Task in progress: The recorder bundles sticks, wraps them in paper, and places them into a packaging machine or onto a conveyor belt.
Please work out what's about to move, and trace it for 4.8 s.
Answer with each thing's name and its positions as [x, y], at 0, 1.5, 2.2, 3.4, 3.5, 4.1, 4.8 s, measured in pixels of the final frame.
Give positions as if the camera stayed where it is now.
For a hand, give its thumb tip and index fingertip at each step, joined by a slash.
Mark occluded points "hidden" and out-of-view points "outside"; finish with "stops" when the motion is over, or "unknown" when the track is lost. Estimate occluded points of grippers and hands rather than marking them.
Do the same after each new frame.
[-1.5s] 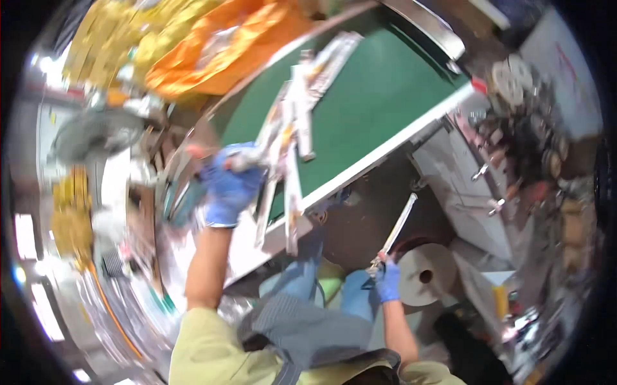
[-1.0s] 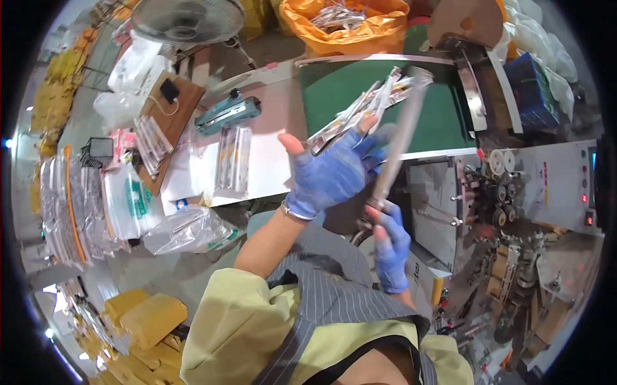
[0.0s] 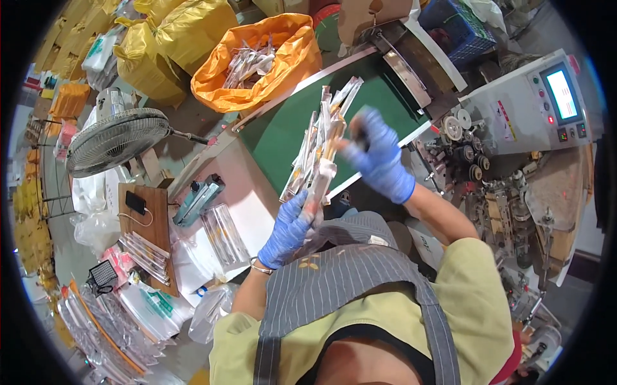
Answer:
bundle of bare wooden chopsticks: hidden [366, 156] [357, 150] [398, 89] [398, 88] [400, 120] [339, 156]
bunch of white paper chopstick wrappers: [321, 183] [348, 186] [293, 125] [340, 142] [339, 144] [339, 151] [283, 132]
left hand: [320, 206]/[326, 201] [343, 195]/[347, 192] [294, 146]/[289, 142] [315, 181]/[335, 168] [319, 182]/[336, 169] [340, 170]/[347, 166] [250, 80]/[273, 71]
right hand: [342, 149]/[351, 144] [359, 151]/[350, 153] [349, 124]/[349, 125] [377, 80]/[372, 74] [374, 81]/[371, 73] [375, 95]/[375, 96] [318, 164]/[316, 160]

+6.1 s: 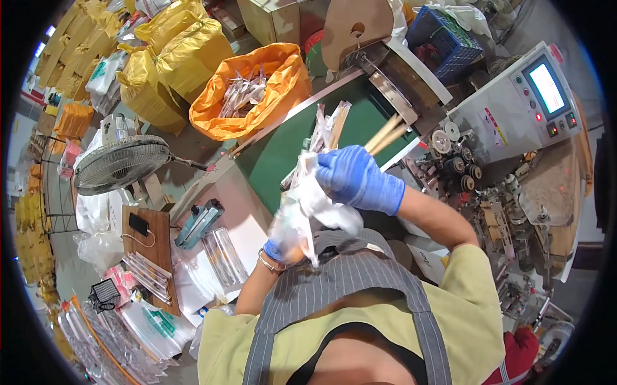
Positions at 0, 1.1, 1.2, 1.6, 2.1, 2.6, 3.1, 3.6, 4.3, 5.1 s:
bundle of bare wooden chopsticks: [371, 146] [318, 243] [322, 228] [324, 215] [334, 193] [358, 191] [371, 153] [354, 182] [323, 189] [310, 151]
bunch of white paper chopstick wrappers: [308, 207] [279, 137] [280, 134] [306, 133] [310, 129] [244, 134] [301, 169] [289, 149] [278, 173] [272, 96]
left hand: [314, 199]/[305, 180] [220, 188]/[316, 155] [218, 199]/[313, 153] [248, 199]/[292, 147] [230, 191]/[307, 139] [241, 163]/[289, 157] [303, 183]/[295, 183] [292, 177]/[284, 172] [293, 194]/[294, 196] [286, 125]/[293, 132]
right hand: [321, 184]/[320, 174] [317, 245]/[292, 202] [319, 229]/[294, 203] [302, 216]/[300, 203] [313, 199]/[314, 194] [356, 134]/[339, 148] [375, 137]/[370, 144] [338, 157]/[337, 160] [307, 153]/[313, 159] [307, 148]/[305, 144]

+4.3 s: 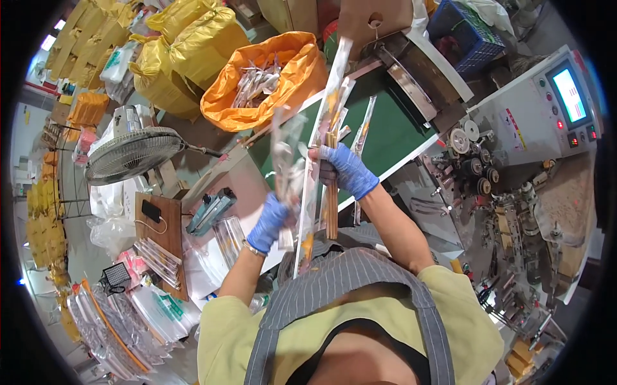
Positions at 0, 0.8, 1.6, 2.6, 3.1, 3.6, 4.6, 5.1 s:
bundle of bare wooden chopsticks: [332, 188] [318, 149] [351, 113] [472, 61] [407, 88] [404, 87] [322, 170] [342, 124]
bunch of white paper chopstick wrappers: [286, 168] [280, 90] [290, 122] [305, 160] [320, 158] [339, 169] [256, 80] [305, 115]
left hand: [300, 191]/[302, 193] [294, 120]/[302, 127] [303, 160]/[304, 167] [306, 197]/[297, 180] [312, 184]/[313, 173] [316, 177]/[308, 169] [294, 109]/[295, 109] [331, 172]/[326, 156]
right hand: [316, 149]/[322, 156] [314, 146]/[313, 141] [339, 112]/[346, 115] [497, 38]/[482, 38] [351, 118]/[345, 104] [406, 61]/[407, 62] [316, 127]/[318, 131] [323, 114]/[323, 108]

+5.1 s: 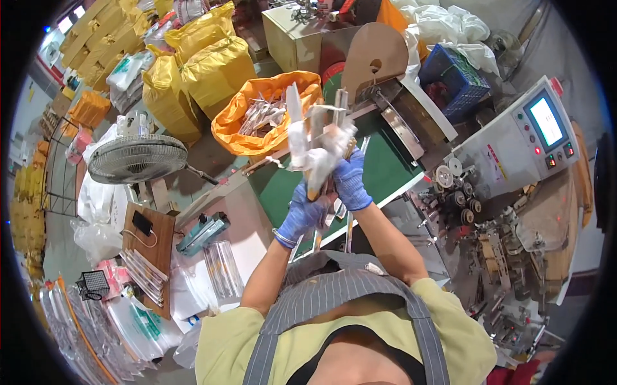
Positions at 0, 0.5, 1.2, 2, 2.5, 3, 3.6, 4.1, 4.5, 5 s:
bundle of bare wooden chopsticks: [347, 154] [375, 125] [385, 152] [373, 154] [387, 162] [376, 163] [401, 167] [381, 189] [369, 171] [374, 169]
bunch of white paper chopstick wrappers: [316, 144] [302, 166] [311, 178] [299, 173] [309, 189] [318, 182] [269, 97] [268, 109] stops
long paper-wrapped chopstick strip: hidden hidden hidden hidden hidden hidden [311, 198] [320, 188] [336, 173] [342, 183]
left hand: [335, 194]/[331, 181] [308, 206]/[311, 206] [323, 215]/[313, 196] [308, 217]/[308, 204] [306, 223]/[298, 210] [322, 225]/[318, 204] [258, 125]/[245, 106] [322, 185]/[314, 178] [331, 187]/[329, 184] [342, 194]/[340, 201]
right hand: [332, 144]/[331, 140] [355, 120]/[358, 120] [377, 116]/[376, 119] [386, 114]/[381, 118] [365, 129]/[369, 135] [376, 134]/[374, 129] [415, 150]/[417, 149] [378, 169]/[379, 172] [358, 153]/[358, 156] [363, 153]/[363, 156]

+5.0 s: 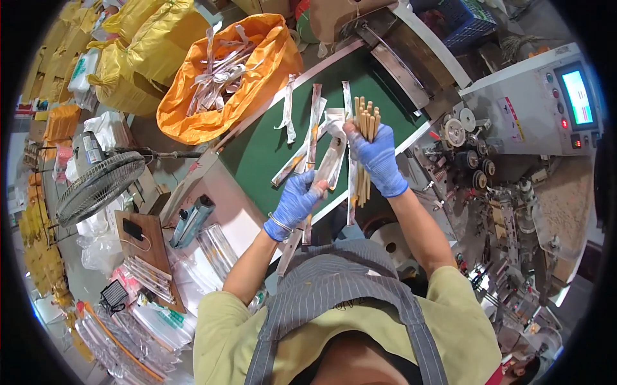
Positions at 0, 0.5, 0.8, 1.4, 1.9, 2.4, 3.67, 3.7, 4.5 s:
bundle of bare wooden chopsticks: [365, 149] [419, 108] [326, 205] [329, 169] [329, 182] [338, 164] [382, 159] [380, 163] [363, 172]
long paper-wrapped chopstick strip: [318, 188] [275, 173] [259, 159] [238, 213] [281, 198] [296, 182] hidden hidden hidden
long paper-wrapped chopstick strip: [352, 164] [352, 164] [352, 164] [352, 164] [352, 164] [352, 164] [352, 164] [352, 164] [335, 137]
torn white wrapper scrap: [288, 111] [288, 111] [288, 111] [288, 111] [288, 111] [288, 111] [277, 100] [281, 93] hidden
left hand: [325, 183]/[324, 190] [282, 147]/[292, 151] [233, 76]/[245, 83] [222, 188]/[239, 194] [300, 198]/[298, 188] [298, 205]/[293, 187] [284, 110]/[278, 104] [281, 107]/[275, 101] [334, 139]/[338, 145]
right hand: [348, 127]/[349, 129] [442, 77]/[432, 78] [307, 196]/[305, 182] [334, 127]/[329, 127] [314, 148]/[317, 141] [335, 114]/[331, 123] [375, 135]/[379, 138] [372, 139]/[375, 142] [349, 154]/[351, 151]

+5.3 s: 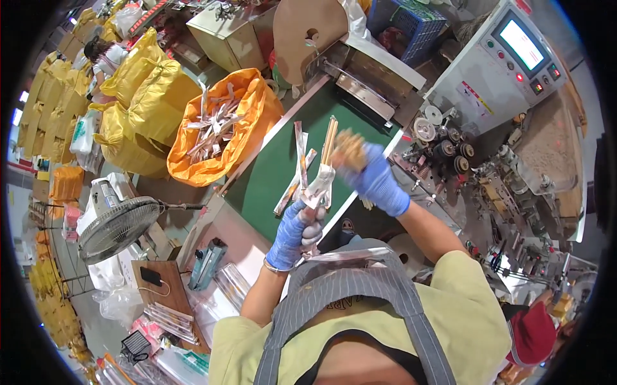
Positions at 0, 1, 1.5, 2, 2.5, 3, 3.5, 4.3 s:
bundle of bare wooden chopsticks: [351, 156] [384, 140] [370, 149] [361, 133] [347, 183] [369, 160] [385, 112] [368, 147]
long paper-wrapped chopstick strip: [316, 193] [302, 260] [295, 165] [308, 199] [316, 173] [314, 194] [218, 140] [218, 142]
long paper-wrapped chopstick strip: [303, 178] [303, 178] [303, 178] [303, 178] [303, 178] [303, 178] [303, 178] [285, 181]
short paper-wrapped chopstick packet: [294, 183] [294, 183] [294, 183] [294, 183] [294, 183] [294, 183] [294, 183] [291, 166]
left hand: [313, 208]/[321, 198] [298, 281]/[298, 283] [304, 200]/[316, 191] [309, 216]/[324, 224] [314, 219]/[322, 222] [311, 224]/[316, 227] [209, 157]/[201, 137] [291, 177]/[284, 171]
right hand: [334, 171]/[336, 170] [397, 96]/[395, 102] [348, 126]/[350, 132] [337, 131]/[338, 126] [324, 187]/[324, 177] [343, 172]/[339, 168] [378, 105]/[379, 105] [357, 140]/[358, 139]

